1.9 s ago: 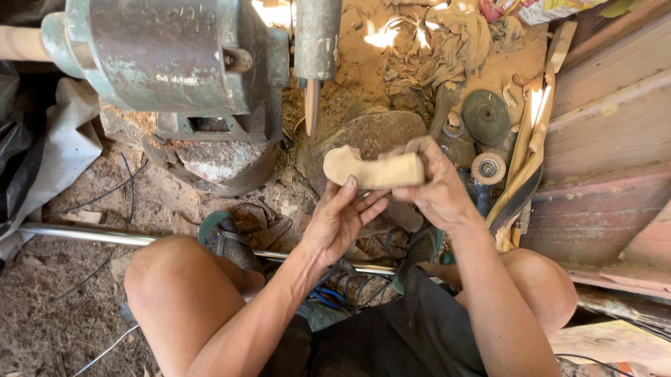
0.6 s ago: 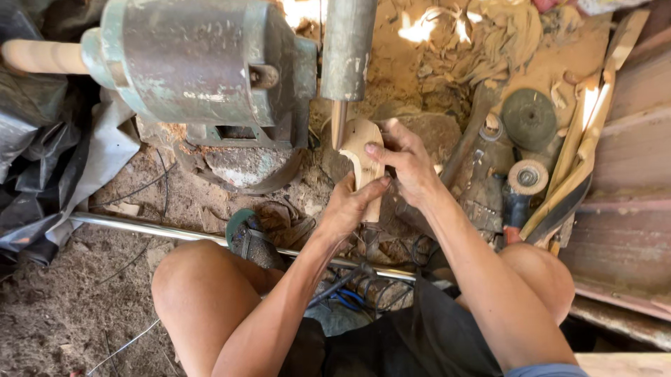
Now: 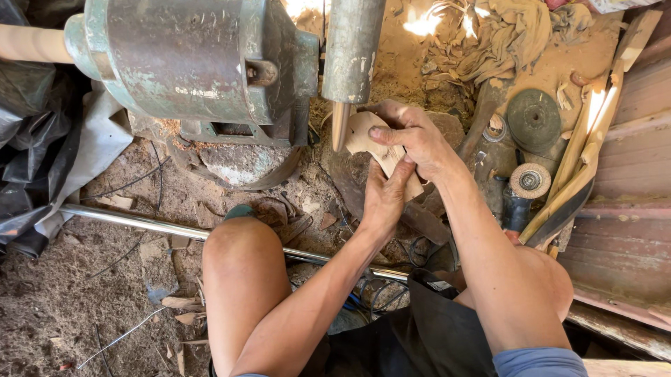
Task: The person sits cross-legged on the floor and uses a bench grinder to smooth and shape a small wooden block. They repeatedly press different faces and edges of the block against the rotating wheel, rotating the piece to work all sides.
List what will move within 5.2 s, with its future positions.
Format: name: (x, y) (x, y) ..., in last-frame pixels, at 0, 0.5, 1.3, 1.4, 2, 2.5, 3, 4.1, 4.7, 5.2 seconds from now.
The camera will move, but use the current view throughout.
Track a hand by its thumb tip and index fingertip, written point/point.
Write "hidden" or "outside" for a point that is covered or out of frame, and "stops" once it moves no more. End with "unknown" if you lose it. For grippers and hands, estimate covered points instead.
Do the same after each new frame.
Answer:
curved pale wooden block: (384, 153) (391, 142) (377, 158) (374, 160) (356, 166) (371, 160) (391, 139) (393, 138) (369, 165) (397, 195)
left hand: (408, 159)/(398, 148) (414, 141)/(403, 132) (403, 169)/(394, 158) (400, 174)/(388, 159) (368, 191)/(367, 189) (392, 178)/(380, 167) (416, 142)/(406, 136) (419, 136)/(386, 150) (374, 197)/(355, 186) (386, 221)/(374, 202)
right hand: (370, 135)/(366, 125) (370, 129)/(361, 98) (363, 135)/(371, 118) (364, 134)/(372, 123) (360, 143)/(373, 143) (368, 138)/(377, 122) (373, 127)/(368, 105) (368, 126)/(357, 100) (390, 159)/(389, 138) (413, 179)/(405, 156)

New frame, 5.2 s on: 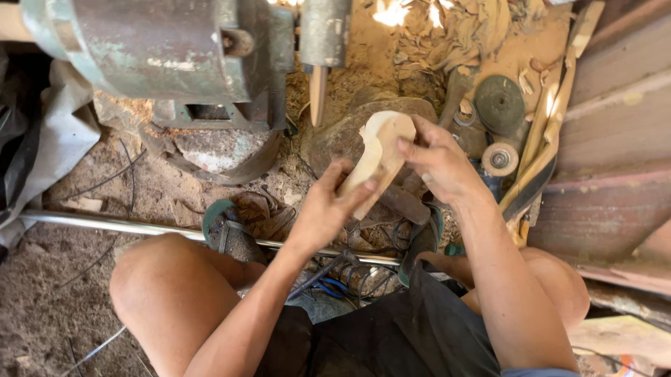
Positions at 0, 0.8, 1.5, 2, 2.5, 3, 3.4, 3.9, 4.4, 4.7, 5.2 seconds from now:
curved pale wooden block: (381, 159) (370, 139) (331, 130) (335, 107) (338, 92) (337, 91) (335, 93) (336, 131) (379, 157) (379, 154) (335, 142)
left hand: (372, 184)/(359, 170) (368, 189)/(352, 165) (338, 160)/(338, 152) (354, 146)/(354, 158) (356, 115)/(353, 130) (354, 100)/(359, 108) (352, 120)/(354, 134) (359, 177)/(354, 186) (372, 215)/(357, 178) (388, 214)/(366, 180) (354, 186)/(365, 192)
right hand: (395, 140)/(386, 121) (406, 120)/(391, 93) (346, 118)/(348, 83) (345, 89)/(344, 60) (351, 61)/(346, 43) (349, 56)/(347, 46) (349, 68)/(348, 53) (351, 119)/(352, 90) (409, 158)/(390, 113) (409, 152)/(395, 113) (347, 139)/(349, 92)

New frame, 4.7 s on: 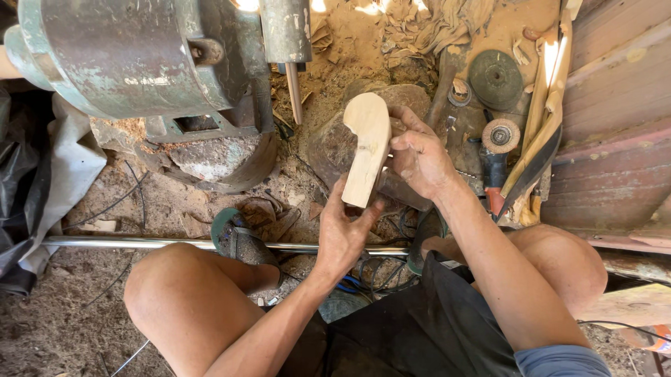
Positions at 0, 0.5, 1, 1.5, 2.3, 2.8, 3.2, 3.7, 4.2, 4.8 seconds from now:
curved pale wooden block: (367, 148) (323, 140) (318, 106) (319, 95) (307, 142) (433, 182) (417, 186) (426, 164) (393, 120) (347, 108)
left hand: (382, 206)/(358, 175) (344, 182)/(357, 186) (341, 136)/(339, 159) (340, 104)/(344, 122) (291, 156)/(302, 161) (423, 200)/(414, 209) (409, 210)/(399, 226) (428, 194)/(417, 204) (404, 161)/(406, 181) (360, 125)/(370, 140)
right hand: (396, 143)/(379, 106) (333, 136)/(333, 91) (325, 93)/(330, 57) (325, 69)/(328, 50) (622, 252)/(669, 228) (603, 348)/(626, 347) (608, 331)/(634, 320) (569, 247)/(596, 226) (425, 103)/(411, 81) (359, 82)/(349, 68)

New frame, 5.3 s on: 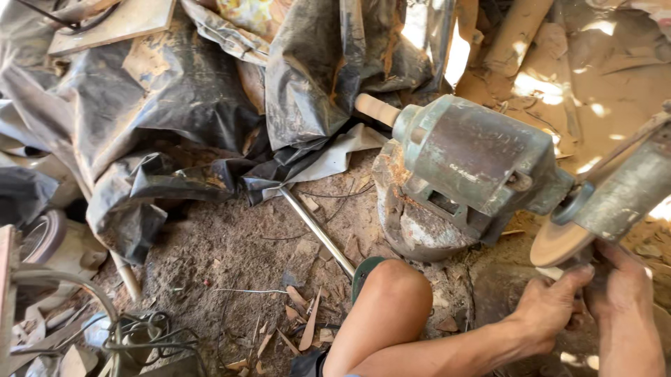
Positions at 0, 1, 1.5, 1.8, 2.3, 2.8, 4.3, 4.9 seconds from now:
curved pale wooden block: (571, 264) (615, 287) (617, 284) (611, 315) (640, 359) (607, 325) (619, 271) (620, 269)
left hand: (589, 276)/(588, 288) (636, 311)/(624, 328) (620, 317)/(613, 339) (622, 370)/(601, 376) outside/(596, 369) (605, 371)/outside (637, 291)/(623, 310) (651, 283)/(634, 300)
right hand: (607, 242)/(592, 232) (645, 270)/(637, 252) (646, 278)/(641, 260) (646, 319)/(638, 298) outside (634, 340)/(653, 299) (650, 262)/(657, 240) (656, 255)/(657, 236)

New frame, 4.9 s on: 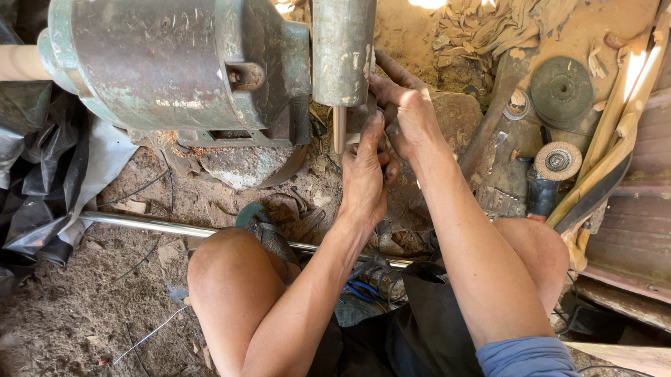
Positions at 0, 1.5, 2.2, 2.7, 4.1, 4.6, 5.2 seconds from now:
curved pale wooden block: (359, 117) (395, 211) (395, 218) (358, 180) (361, 133) (355, 157) (361, 134)
left hand: (377, 121)/(381, 142) (398, 268)/(384, 245) (404, 263)/(382, 205) (376, 237)/(357, 192) (371, 172)/(365, 154) (369, 215)/(362, 186) (369, 180)/(360, 162)
right hand: (375, 82)/(375, 55) (429, 216)/(408, 165) (396, 227)/(409, 159) (369, 169)/(375, 121) (373, 99)/(377, 74) (365, 132)/(376, 95) (371, 95)/(369, 81)

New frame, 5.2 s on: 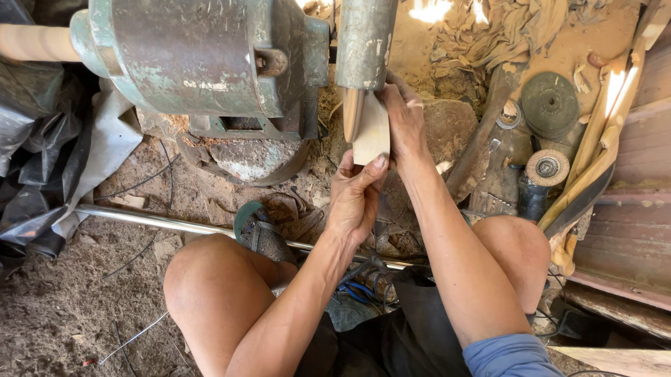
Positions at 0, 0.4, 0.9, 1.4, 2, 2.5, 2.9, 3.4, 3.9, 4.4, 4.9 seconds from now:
curved pale wooden block: (372, 120) (374, 114) (372, 116) (369, 136) (373, 119) (399, 161) (409, 206) (375, 161) (375, 139) (378, 121) (380, 116)
left hand: (381, 162)/(371, 146) (381, 145)/(374, 135) (379, 146)/(373, 135) (381, 185)/(374, 164) (380, 157)/(375, 143) (397, 209)/(393, 199) (388, 215)/(379, 181) (379, 187)/(376, 175) (392, 190)/(381, 167) (393, 158)/(388, 150) (393, 138)/(388, 134)
right hand: (384, 85)/(380, 74) (392, 74)/(382, 68) (389, 77)/(380, 70) (379, 103)/(383, 80) (388, 81)/(384, 78) (407, 124)/(394, 131) (416, 157)/(399, 178) (387, 157)/(390, 109) (382, 129)/(384, 92) (385, 102)/(391, 71) (387, 84)/(393, 56)

